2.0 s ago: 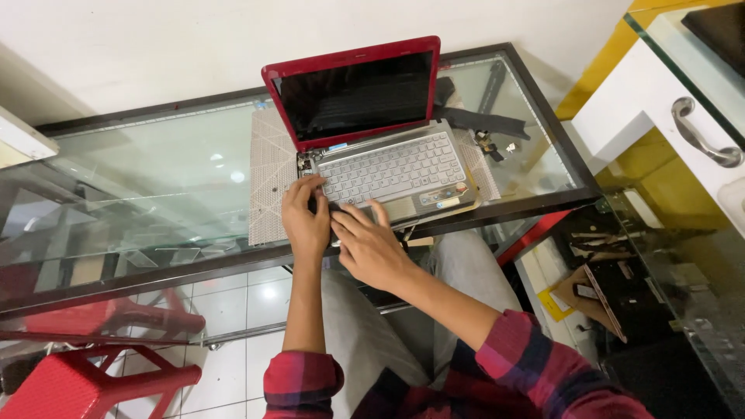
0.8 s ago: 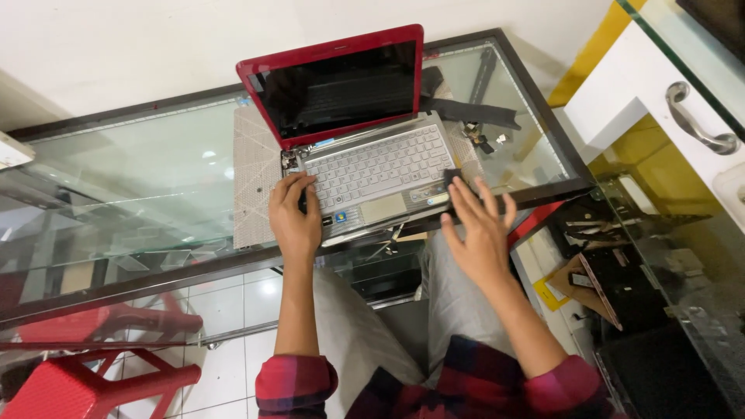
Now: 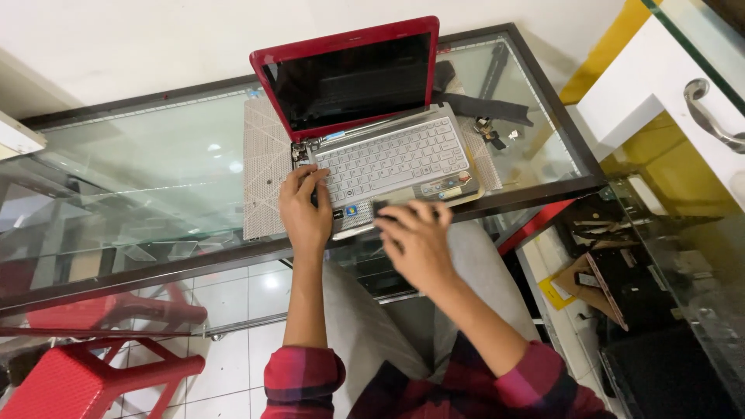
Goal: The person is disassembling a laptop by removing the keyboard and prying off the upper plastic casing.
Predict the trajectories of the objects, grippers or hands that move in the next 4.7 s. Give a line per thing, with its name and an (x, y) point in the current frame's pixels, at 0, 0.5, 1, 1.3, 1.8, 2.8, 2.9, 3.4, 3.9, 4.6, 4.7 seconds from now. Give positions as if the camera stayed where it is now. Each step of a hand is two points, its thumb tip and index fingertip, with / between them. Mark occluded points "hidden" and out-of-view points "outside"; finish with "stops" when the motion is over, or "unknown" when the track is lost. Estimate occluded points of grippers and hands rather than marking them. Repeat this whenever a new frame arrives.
small black pad: (381, 209) (426, 212) (449, 190) (461, 188) (470, 189) (433, 117) (419, 118) (315, 150) (311, 169) (338, 227) (343, 227)
left hand: (319, 183)/(327, 174) (318, 184)/(329, 174) (319, 184)/(329, 174) (319, 186)/(329, 174) (318, 185)/(329, 173) (309, 188)/(307, 165) (309, 190)/(307, 165) (309, 192)/(305, 163) (300, 189)/(295, 162) (300, 190)/(304, 164) (300, 190)/(304, 164)
right hand: (383, 234)/(374, 222) (427, 227)/(419, 219) (452, 213)/(444, 204) (460, 213)/(453, 202) (471, 213)/(462, 201) (438, 124)/(431, 115) (423, 128)/(417, 119) (325, 159)/(314, 151) (327, 183)/(314, 179) (358, 264)/(344, 247) (364, 256)/(349, 245)

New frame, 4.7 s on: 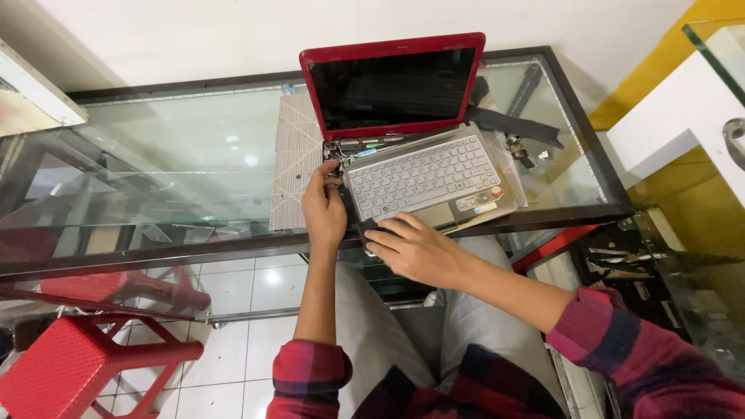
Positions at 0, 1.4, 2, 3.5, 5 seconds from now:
silver laptop top casing with keyboard: (425, 180) (442, 131) (400, 182) (406, 195) (416, 193)
small black pad: (368, 227) hidden hidden (382, 178) (348, 167)
left hand: (329, 187)/(336, 162) (324, 183)/(334, 176) (316, 167)/(322, 158) (344, 179)/(323, 155) (329, 172)/(326, 156)
right hand: (386, 258)/(372, 246) (545, 124)/(557, 125) (471, 213)/(480, 213) (394, 191)/(385, 187) (361, 182)/(351, 178)

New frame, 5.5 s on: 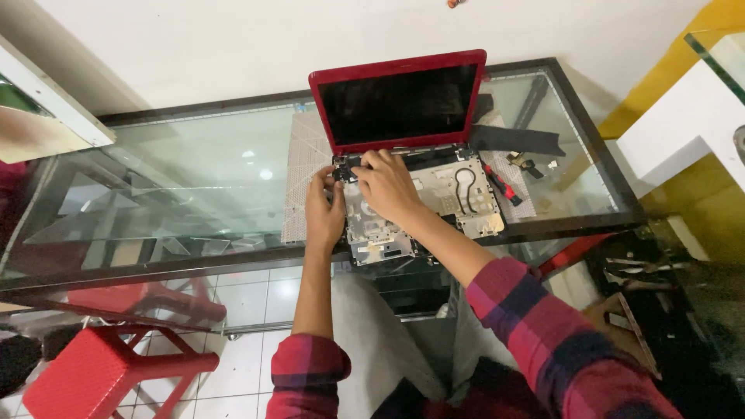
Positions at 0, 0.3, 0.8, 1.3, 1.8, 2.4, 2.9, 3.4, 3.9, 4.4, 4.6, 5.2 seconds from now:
small black pad: (350, 169) (390, 158) (443, 148) (442, 149) (442, 150) (436, 152) (419, 164) (419, 163) (418, 163) (409, 178) (407, 188) (405, 182)
right hand: (364, 180)/(356, 175) (396, 170)/(389, 166) (456, 156)/(449, 151) (454, 160)/(447, 154) (454, 159)/(447, 154) (447, 162)/(438, 157) (431, 177)/(425, 175) (430, 179)/(421, 173) (432, 179)/(422, 172) (423, 188)/(412, 188) (424, 192)/(412, 195) (413, 188)/(408, 186)

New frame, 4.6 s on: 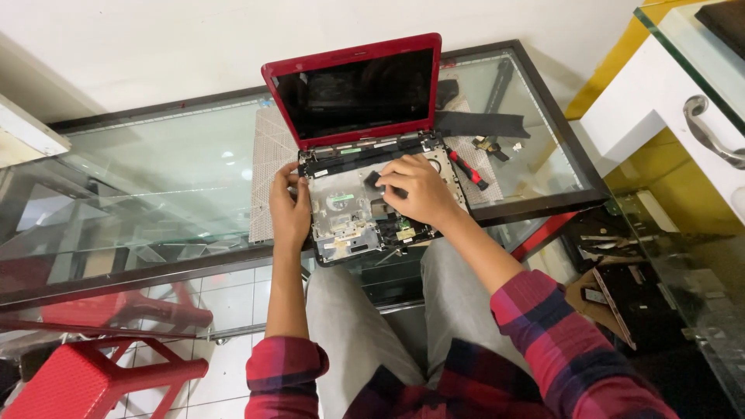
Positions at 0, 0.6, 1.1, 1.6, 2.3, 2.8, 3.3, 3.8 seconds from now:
small black pad: (372, 180) (372, 174) (308, 170) (316, 186) (321, 185) (337, 174) (329, 176) (334, 191)
right hand: (390, 184)/(378, 187) (381, 180)/(375, 178) (316, 187)/(307, 184) (328, 198)/(324, 198) (335, 198)/(328, 197) (349, 182)/(345, 181) (345, 185)/(335, 183) (351, 203)/(339, 204)

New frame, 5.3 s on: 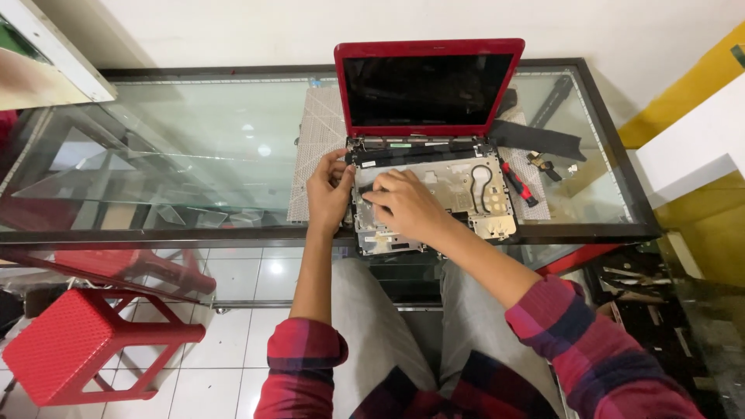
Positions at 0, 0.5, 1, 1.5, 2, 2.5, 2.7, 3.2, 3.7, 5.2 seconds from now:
small black pad: (365, 191) (361, 191) (363, 217) (363, 226) (381, 233) (359, 239) (359, 239) (370, 213) (378, 191) (429, 159)
right hand: (376, 202)/(368, 200) (372, 201)/(365, 201) (379, 227)/(369, 228) (376, 232)/(370, 235) (394, 242)/(388, 246) (369, 241)/(363, 242) (367, 248)/(363, 249) (377, 218)/(370, 220) (388, 205)/(382, 208) (439, 167)/(428, 172)

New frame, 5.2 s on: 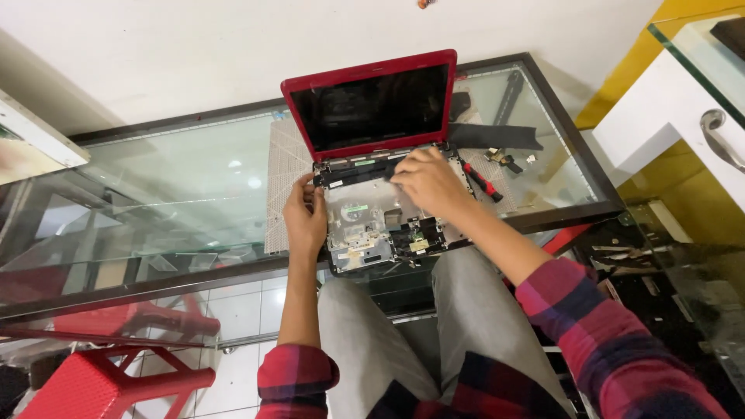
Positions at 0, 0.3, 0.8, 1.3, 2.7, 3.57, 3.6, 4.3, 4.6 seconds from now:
small black pad: (391, 172) (432, 161) (426, 169) (401, 180) (446, 176) (457, 194) (457, 194) (452, 201) (441, 203)
left hand: (317, 191)/(313, 177) (318, 190)/(313, 176) (317, 192)/(313, 176) (328, 194)/(326, 177) (332, 198)/(333, 181) (333, 199)/(334, 181) (333, 199)/(334, 181) (331, 199)/(332, 183) (323, 198)/(324, 183)
right hand: (401, 179)/(392, 185) (450, 167)/(439, 170) (444, 179)/(428, 181) (415, 190)/(402, 190) (461, 168)/(448, 167) (475, 208)/(461, 203) (476, 208)/(461, 204) (466, 205)/(449, 198) (452, 220)/(440, 203)

